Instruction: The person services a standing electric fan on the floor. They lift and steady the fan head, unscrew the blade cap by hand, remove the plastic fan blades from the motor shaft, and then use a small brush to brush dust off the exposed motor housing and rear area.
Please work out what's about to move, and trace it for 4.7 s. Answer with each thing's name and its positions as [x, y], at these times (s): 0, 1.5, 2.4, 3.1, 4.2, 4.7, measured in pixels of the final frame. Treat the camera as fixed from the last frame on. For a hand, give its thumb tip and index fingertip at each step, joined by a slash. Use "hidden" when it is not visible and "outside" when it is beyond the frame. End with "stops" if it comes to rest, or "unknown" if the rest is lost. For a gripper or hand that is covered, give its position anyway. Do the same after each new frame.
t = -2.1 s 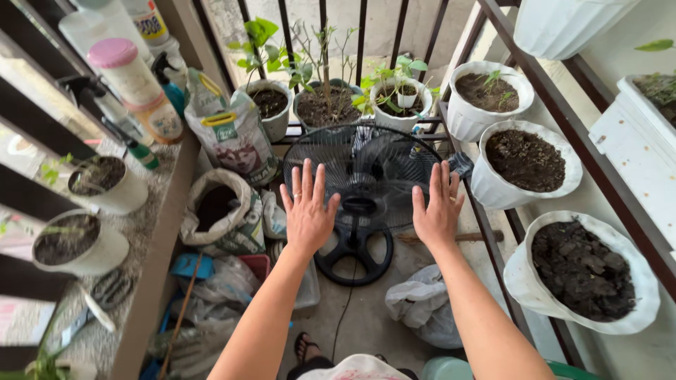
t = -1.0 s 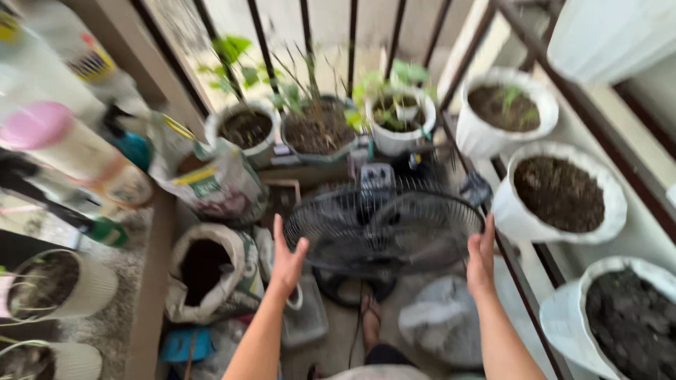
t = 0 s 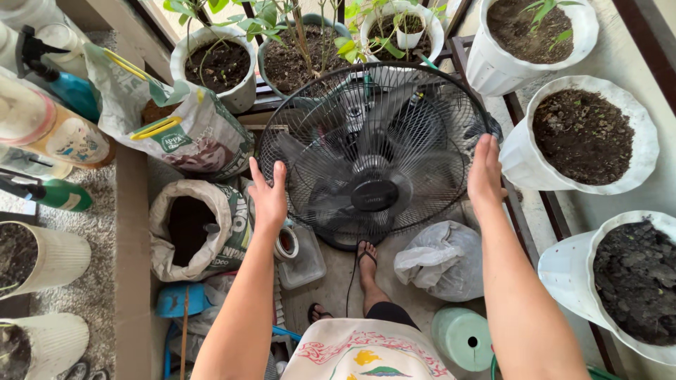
black standing fan: [372, 153] [378, 180] [375, 167] [367, 170] [369, 165] [369, 161]
front wire fan grille: [373, 171] [373, 203] [371, 190] [365, 195] [371, 187] [369, 185]
left hand: [279, 164]/[247, 158] [352, 173]/[315, 107] [358, 169]/[343, 92] [235, 149]/[240, 154] [273, 149]/[271, 161] [262, 158]/[245, 160]
right hand: [487, 138]/[494, 136] [501, 160]/[494, 174] [496, 162]/[482, 158] [458, 143]/[476, 114] [469, 137]/[481, 112] [453, 139]/[464, 112]

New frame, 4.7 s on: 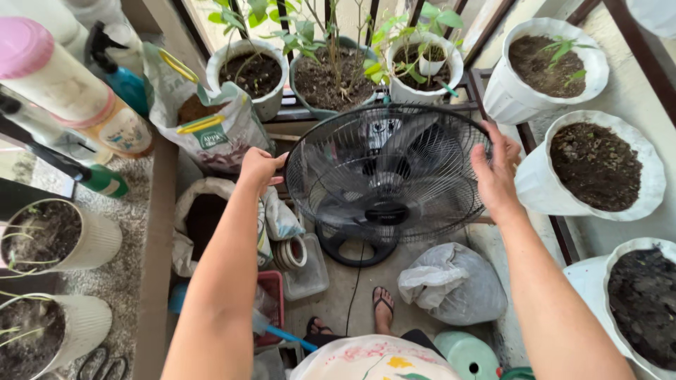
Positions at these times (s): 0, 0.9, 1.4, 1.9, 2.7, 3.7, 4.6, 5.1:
front wire fan grille: [388, 188] [390, 189] [390, 189] [389, 187] [390, 192] [393, 181] [400, 184] [403, 187]
left hand: [287, 155]/[270, 155] [348, 133]/[329, 114] [294, 222]/[310, 224] [329, 213]/[342, 215] [324, 212]/[339, 210] [333, 206]/[348, 210] [288, 184]/[289, 176] [294, 185]/[288, 176]
right hand: [474, 149]/[484, 127] [526, 176]/[543, 160] [454, 232]/[430, 233] [443, 223]/[431, 230] [438, 225]/[424, 224] [493, 211]/[481, 201] [510, 209]/[492, 193] [508, 194]/[497, 183]

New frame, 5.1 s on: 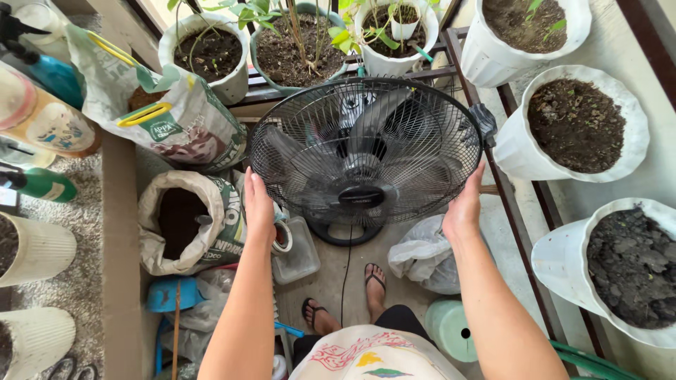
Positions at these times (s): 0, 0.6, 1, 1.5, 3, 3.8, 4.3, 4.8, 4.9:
front wire fan grille: [363, 169] [369, 167] [367, 173] [378, 295] [238, 369] [229, 367] stops
left hand: [255, 174]/[250, 165] [258, 182]/[253, 173] [246, 195]/[242, 181] [227, 318]/[233, 288] outside [282, 351]/[268, 339] [273, 207]/[246, 187] [268, 171]/[252, 152] [273, 182]/[264, 169]
right hand: [480, 167]/[471, 155] [472, 173]/[485, 163] [502, 189]/[509, 177] [544, 274]/[500, 251] [313, 325]/[306, 315] [417, 257]/[404, 252] [459, 188]/[479, 173] [463, 157]/[483, 115] [466, 151]/[485, 109]

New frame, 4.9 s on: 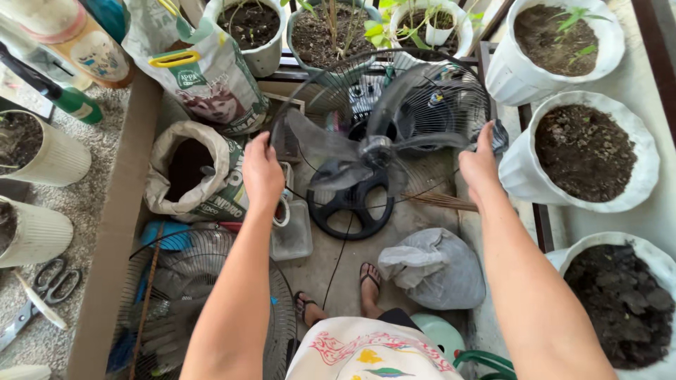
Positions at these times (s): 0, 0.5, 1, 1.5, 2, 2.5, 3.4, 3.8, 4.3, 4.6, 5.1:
left hand: [271, 146]/[266, 132] [276, 158]/[272, 146] [298, 153]/[282, 150] [316, 140]/[309, 134] [313, 145]/[310, 141] [318, 138]/[313, 134] [320, 137]/[320, 138] [318, 137]/[319, 136] [312, 142]/[312, 144] [317, 137]/[316, 140] [323, 135]/[321, 139]
right hand: [465, 158]/[493, 121] [468, 136]/[490, 95] [381, 160]/[391, 165] [367, 159]/[388, 155] [367, 166]/[388, 158] [371, 156]/[387, 157] [378, 156]/[391, 155] [394, 155]/[396, 150] [386, 171]/[385, 159] [376, 170]/[386, 156] [373, 160]/[387, 152]

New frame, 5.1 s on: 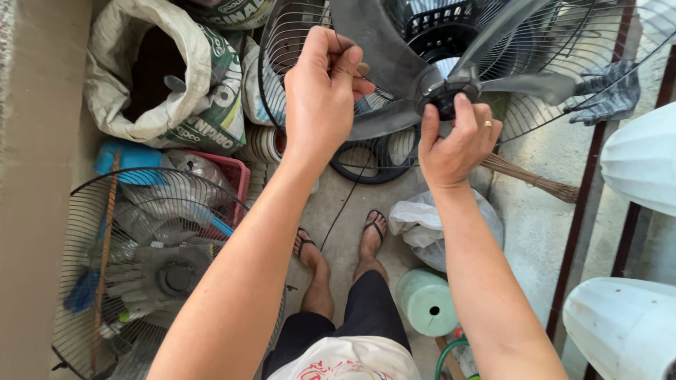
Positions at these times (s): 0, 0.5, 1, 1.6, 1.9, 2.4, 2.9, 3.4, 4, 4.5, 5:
left hand: [356, 48]/[351, 54] [349, 67]/[347, 70] [342, 59]/[340, 64] [338, 47]/[336, 52] stops
right hand: [429, 105]/[460, 96] [450, 93]/[469, 99] [424, 116]/[457, 102] [422, 102]/[456, 100] [419, 116]/[460, 101] [420, 115]/[464, 98] [419, 116]/[460, 97] [419, 119]/[457, 99] [420, 109]/[456, 95] stops

